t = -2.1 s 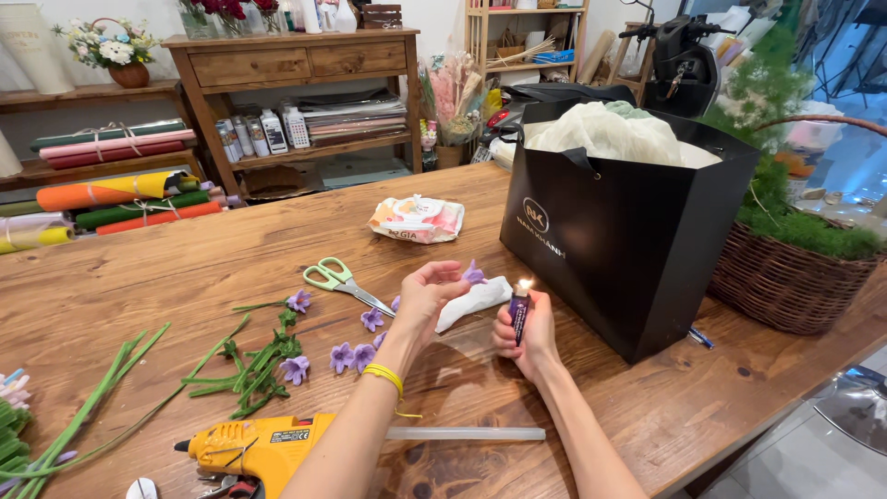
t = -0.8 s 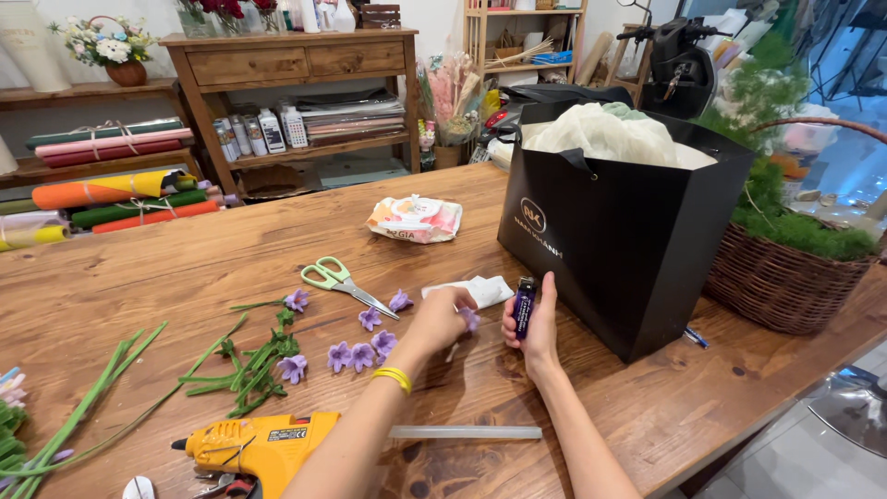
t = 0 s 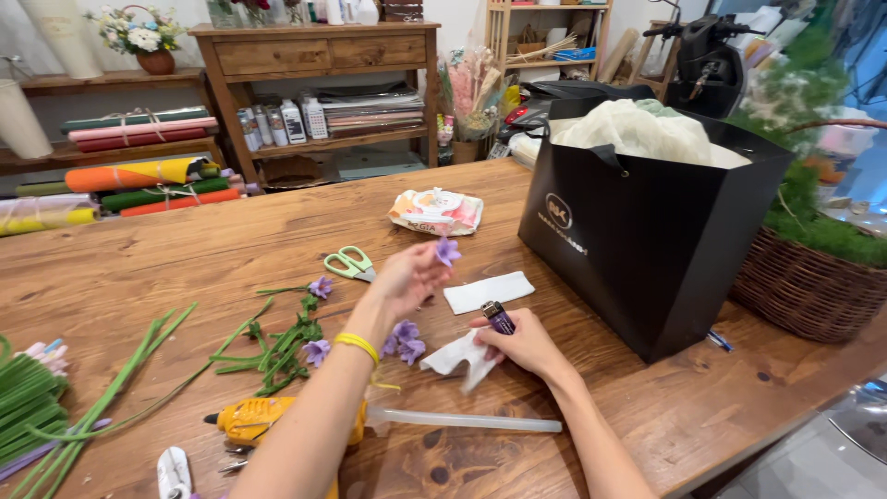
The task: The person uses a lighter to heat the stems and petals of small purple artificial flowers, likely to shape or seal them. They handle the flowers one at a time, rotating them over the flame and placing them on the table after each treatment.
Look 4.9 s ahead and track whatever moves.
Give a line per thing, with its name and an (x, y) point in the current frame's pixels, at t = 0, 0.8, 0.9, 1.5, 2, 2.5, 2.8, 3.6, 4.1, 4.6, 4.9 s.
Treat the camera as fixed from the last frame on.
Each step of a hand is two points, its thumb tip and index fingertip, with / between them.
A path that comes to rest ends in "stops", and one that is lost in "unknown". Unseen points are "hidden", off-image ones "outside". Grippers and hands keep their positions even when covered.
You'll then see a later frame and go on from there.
purple lighter: (499, 320) (522, 286) (520, 290) (526, 299) (539, 290) (516, 311) (533, 301) (564, 303) (543, 306) (538, 309) (521, 314)
small purple artificial flower: (446, 251) (401, 247) (403, 252) (376, 304) (379, 299) (381, 292) stops
small purple artificial flower: (405, 333) (405, 333) (405, 333) (405, 333) (405, 333) (401, 291) (396, 237) (508, 287) (500, 254) (495, 274) (504, 283)
white wet wipe: (460, 358) (479, 314) (476, 314) (522, 278) stops
left hand: (436, 244)/(442, 241) (397, 240)/(404, 244) (395, 248)/(404, 246) (369, 303)/(381, 291) (385, 301)/(395, 291) (399, 298)/(401, 283) (392, 230)/(396, 229) (504, 288)/(500, 282) (490, 258)/(496, 254) (483, 282)/(484, 270) (491, 284)/(495, 277)
right hand: (477, 336)/(473, 325) (490, 288)/(494, 291) (489, 287)/(493, 295) (499, 286)/(495, 305) (507, 279)/(500, 283) (509, 274)/(504, 310) (558, 261)/(521, 306) (583, 263)/(553, 312) (560, 266)/(535, 317) (549, 275)/(532, 320) (527, 282)/(518, 326)

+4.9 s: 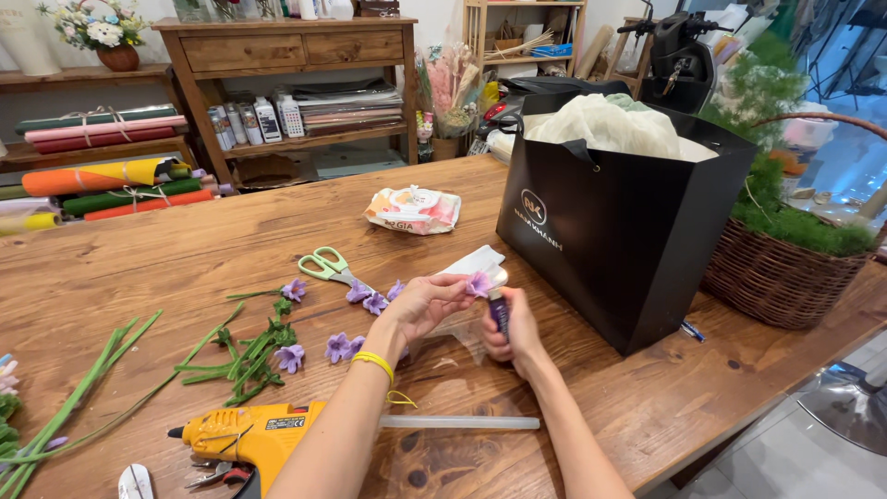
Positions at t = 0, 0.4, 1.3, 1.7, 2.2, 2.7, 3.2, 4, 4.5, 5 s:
purple lighter: (499, 313) (494, 317) (489, 317) (488, 319) (513, 306) (506, 313) (493, 314) (514, 304) (516, 303) (502, 309)
small purple artificial flower: (478, 284) (470, 277) (468, 272) (469, 276) (455, 257) (470, 270) (471, 275) (465, 273) (465, 265) (473, 267)
left hand: (468, 284)/(472, 277) (459, 273)/(463, 273) (462, 283)/(463, 263) (466, 279)/(460, 257) (451, 264)/(450, 250) (463, 279)/(459, 258) (465, 283)/(464, 262) (459, 277)/(464, 260) (464, 281)/(462, 255) (471, 283)/(468, 260)
right hand: (504, 281)/(495, 326) (498, 284)/(492, 329) (492, 287)/(491, 332) (488, 289)/(488, 334) (538, 268)/(500, 311) (511, 274)/(498, 322) (499, 285)/(492, 328) (525, 278)/(503, 314) (535, 263)/(503, 312) (515, 278)/(497, 319)

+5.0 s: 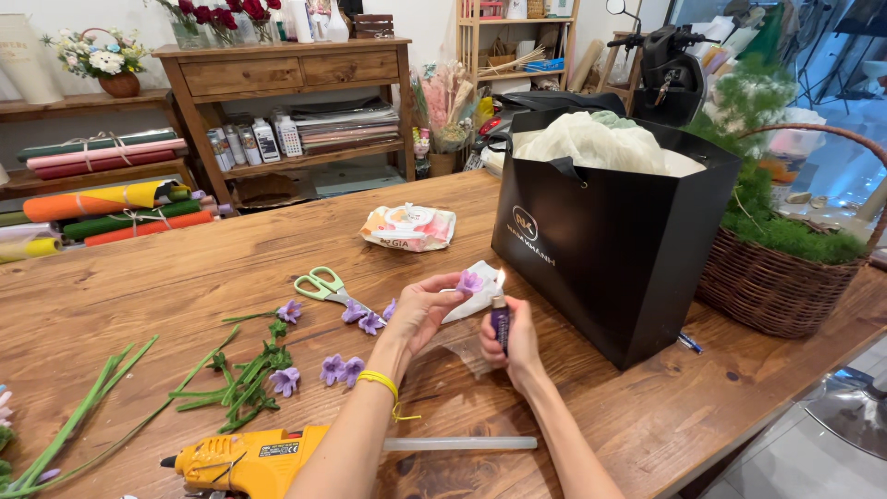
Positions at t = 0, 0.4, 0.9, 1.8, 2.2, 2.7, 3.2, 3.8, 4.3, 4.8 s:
purple lighter: (499, 323) (485, 329) (518, 314) (493, 325) (493, 330) (497, 310) (499, 313) (498, 319) stops
small purple artificial flower: (468, 281) (470, 283) (465, 284) (471, 296) (464, 293) (453, 271) (461, 271) (463, 274) (461, 278) (464, 283)
left hand: (467, 297)/(463, 275) (463, 295)/(460, 276) (460, 298)/(456, 277) (467, 302)/(458, 270) (460, 298)/(448, 265) (447, 277)/(445, 261) (460, 283)/(454, 265) (462, 281)/(458, 265) (460, 291)/(456, 283) (458, 293)/(457, 283)
right hand: (511, 291)/(494, 332) (490, 298)/(481, 343) (553, 278)/(502, 319) (501, 293)/(488, 337) (515, 283)/(479, 338) (504, 302)/(481, 302) (515, 283)/(479, 319) (512, 282)/(487, 328) stops

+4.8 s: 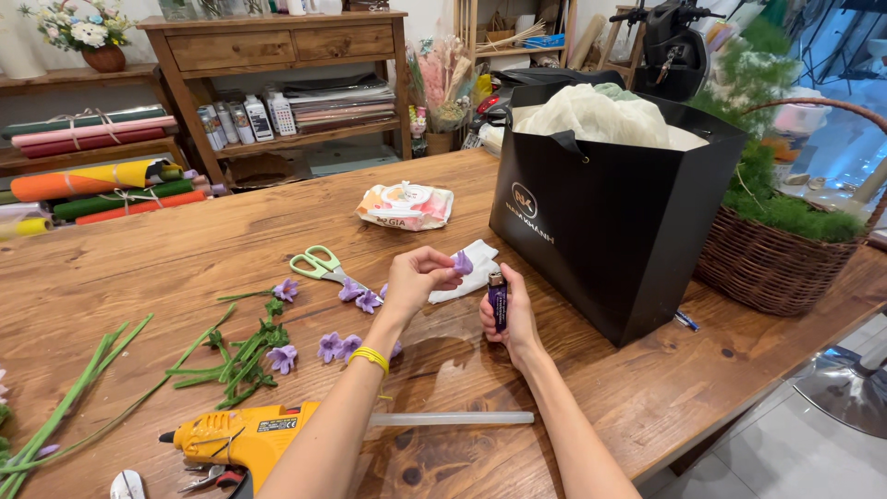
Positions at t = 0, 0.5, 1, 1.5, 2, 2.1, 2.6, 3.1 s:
purple lighter: (498, 301) (494, 304) (489, 306) (500, 293) (511, 283) (514, 283) (502, 294) (499, 303)
small purple artificial flower: (462, 263) (462, 277) (460, 277) (467, 280) (481, 271) (479, 271) (462, 258) (458, 264)
left hand: (455, 273)/(455, 263) (462, 276)/(462, 264) (455, 274)/(458, 259) (463, 278)/(462, 259) (478, 276)/(474, 272) (473, 277)/(472, 273) (456, 271)/(455, 262) (455, 271)/(452, 264)
right hand: (505, 259)/(487, 311) (501, 271)/(488, 315) (495, 274)/(482, 318) (481, 273)/(468, 287) (481, 281)/(485, 266) (487, 280)/(488, 266) (519, 257)/(487, 303) (508, 269)/(494, 312)

